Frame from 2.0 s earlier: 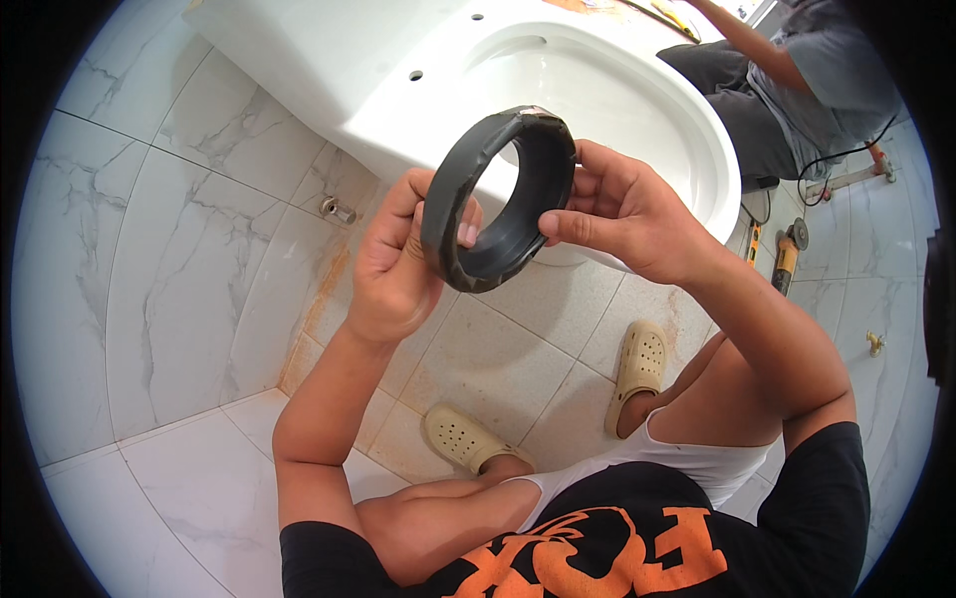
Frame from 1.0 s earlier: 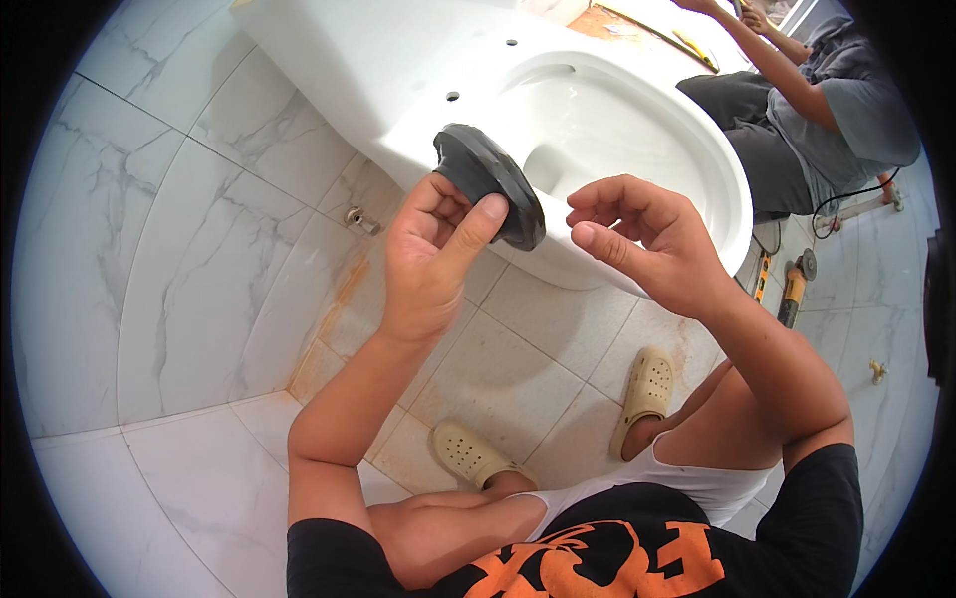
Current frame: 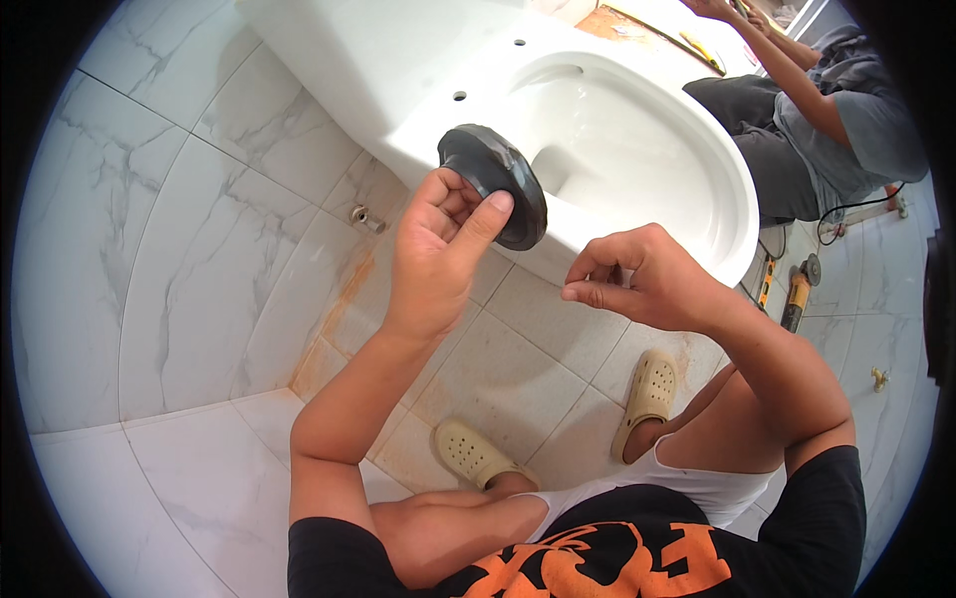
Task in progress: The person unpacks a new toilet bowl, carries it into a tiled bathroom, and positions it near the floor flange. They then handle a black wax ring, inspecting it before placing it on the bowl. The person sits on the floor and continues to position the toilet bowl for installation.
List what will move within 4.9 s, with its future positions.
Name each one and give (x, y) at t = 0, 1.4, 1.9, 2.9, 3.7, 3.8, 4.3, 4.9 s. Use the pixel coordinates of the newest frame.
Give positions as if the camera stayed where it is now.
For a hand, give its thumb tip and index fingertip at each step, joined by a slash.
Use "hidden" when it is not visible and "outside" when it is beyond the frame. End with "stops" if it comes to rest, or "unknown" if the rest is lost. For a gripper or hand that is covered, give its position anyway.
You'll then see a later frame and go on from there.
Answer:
black wax ring: (494, 184) (564, 82) (560, 84) (563, 88) (576, 101) (576, 100) (608, 105) (829, 213)
left hand: (505, 194)/(492, 177) (502, 104)/(507, 96) (509, 103)/(518, 96) (501, 100)/(511, 99) (517, 106)/(525, 101) (518, 109)/(528, 104) (544, 105)/(561, 103) (663, 129)/(673, 137)
right hand: (576, 295)/(579, 289) (573, 315)/(590, 306) (579, 304)/(574, 297) (563, 308)/(589, 301) (572, 303)/(565, 294) (579, 303)/(568, 286) (599, 189)/(650, 48) (795, 266)/(852, 152)

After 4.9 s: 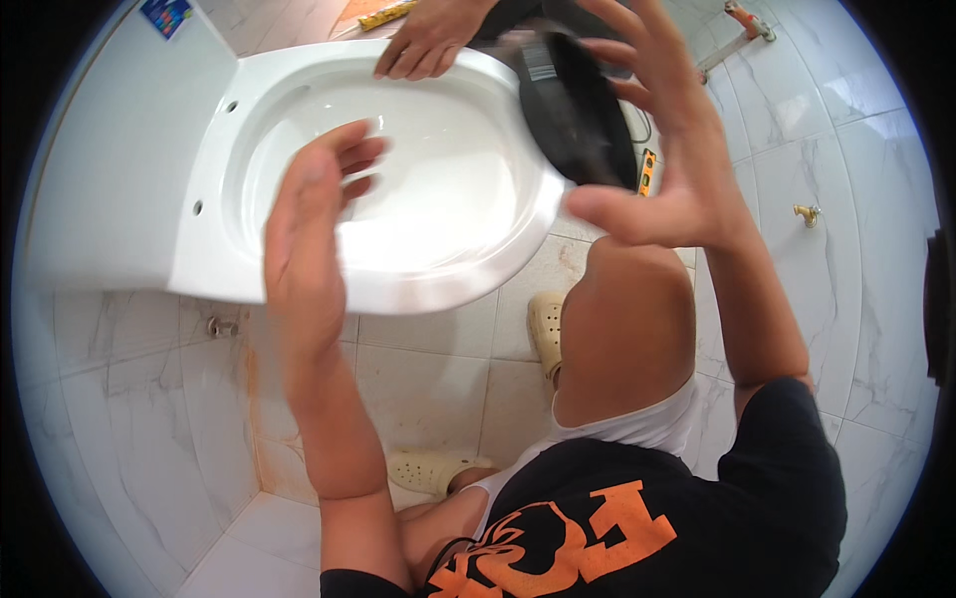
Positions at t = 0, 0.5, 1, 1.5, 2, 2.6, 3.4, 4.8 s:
black wax ring: (577, 114) (563, 198) (569, 197) (569, 197) hidden hidden hidden hidden
white ceramic toilet: (261, 172) (261, 172) (261, 172) (261, 172) (261, 172) (278, 193) (269, 209) (217, 307)
left hand: (310, 158)/(364, 130) (295, 198)/(290, 181) unknown
right hand: (590, 192)/outside (541, 241)/(558, 178) (576, 201)/(582, 183) (617, 138)/(622, 141) (445, 85)/(461, 67) (448, 76)/(476, 55) (446, 78)/(478, 56) (430, 188)/(432, 133)

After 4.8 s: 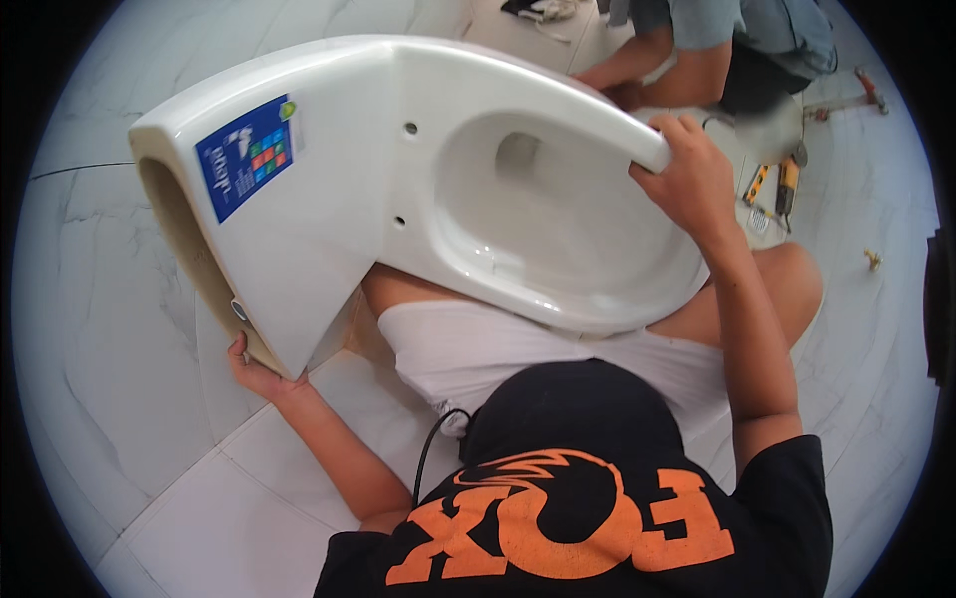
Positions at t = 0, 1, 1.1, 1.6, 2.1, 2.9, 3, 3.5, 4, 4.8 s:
white ceramic toilet: (436, 182) (425, 206) stops
left hand: (235, 336)/(241, 304) (284, 292)/(255, 286) (282, 281)/(259, 280) (292, 279)/(258, 280) (295, 279)/(263, 282) (287, 280)/(263, 285) (287, 282)/(260, 282) (283, 281)/(260, 277) stops
right hand: (641, 162)/(652, 130) (642, 185)/(636, 145) (642, 186)/(636, 144) (525, 144)/(456, 114) (508, 131)/(443, 91) (498, 121)/(430, 89) (499, 122)/(432, 91) (499, 125)/(429, 94) (497, 126)/(427, 96) (493, 121)/(421, 92)

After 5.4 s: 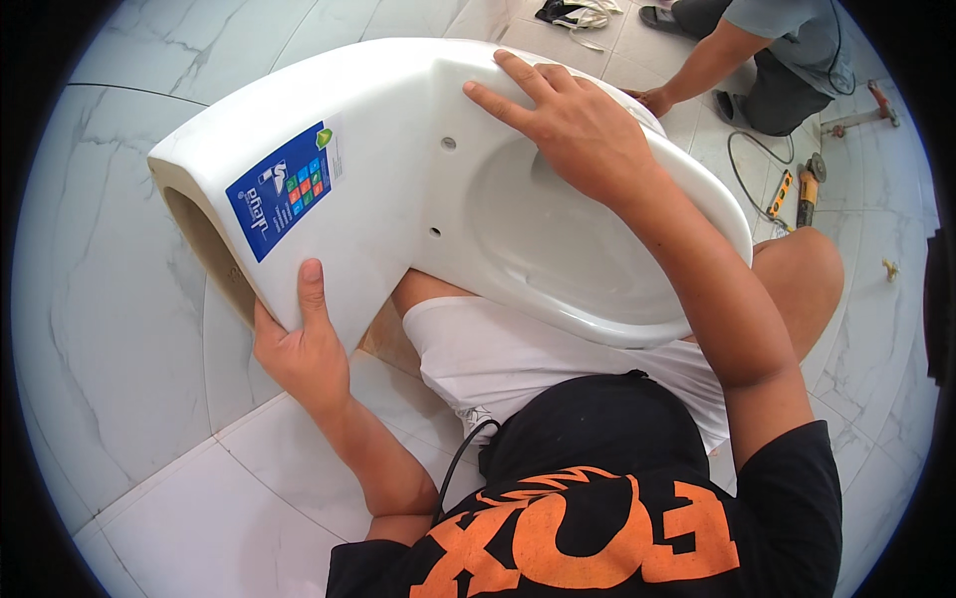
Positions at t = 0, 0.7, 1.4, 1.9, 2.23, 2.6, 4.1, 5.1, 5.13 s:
white ceramic toilet: (468, 194) (466, 194) (465, 194) (463, 194) (463, 194) (462, 194) (451, 199) stops
left hand: (305, 256)/(289, 255) (311, 256)/(285, 258) (324, 266)/(303, 267) (321, 260)/(301, 260) (324, 261)/(303, 261) (325, 262)/(302, 264) (335, 254)/(309, 252) (308, 232)/(262, 246) (305, 230)/(261, 245)
right hand: (550, 116)/(473, 87) (553, 117)/(472, 87) (570, 117)/(504, 63) (583, 119)/(503, 64) (585, 119)/(502, 62) (584, 119)/(501, 62) (593, 120)/(510, 58) stops

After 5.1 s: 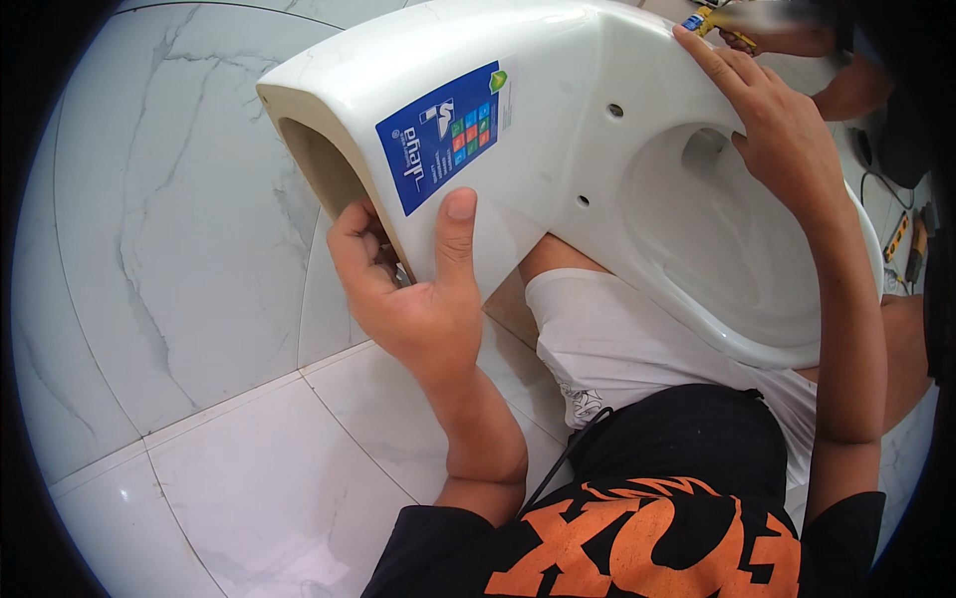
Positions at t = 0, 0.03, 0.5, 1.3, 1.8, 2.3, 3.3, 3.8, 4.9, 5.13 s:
left hand: (463, 183)/(398, 190) (459, 179)/(398, 188) (421, 197)/(394, 189) (326, 260)/(336, 247) (359, 249)/(350, 228) (472, 246)/(400, 205) outside/(522, 527) (734, 568)/(661, 501) (756, 351)/(754, 341) (731, 398)/(747, 367)

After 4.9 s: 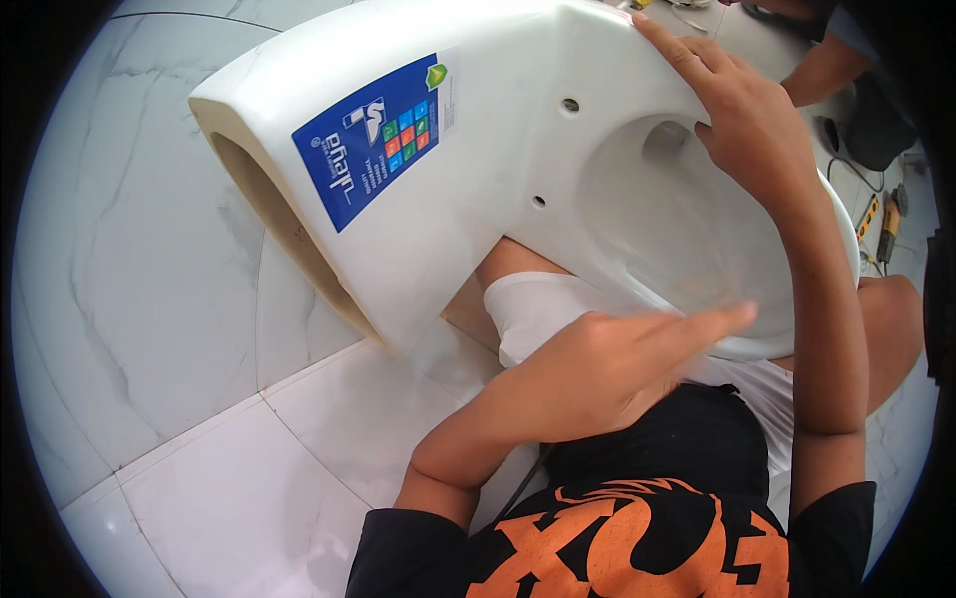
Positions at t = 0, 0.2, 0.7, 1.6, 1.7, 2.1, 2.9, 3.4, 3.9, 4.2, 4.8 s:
left hand: (729, 345)/(726, 335) (705, 397)/(721, 364) (543, 424)/(561, 367) (441, 277)/(367, 224) (436, 262)/(368, 222) (414, 238)/(379, 218) (399, 250)/(377, 226) (269, 243)/(277, 255) (291, 200)/(288, 209) (274, 200)/(261, 204) (265, 219)/(268, 198)
right hand: (714, 106)/(617, 11) (705, 105)/(646, 18) (704, 97)/(642, 12) (706, 100)/(647, 17) (705, 102)/(646, 16) (707, 105)/(652, 22) (720, 104)/(640, 17) stops

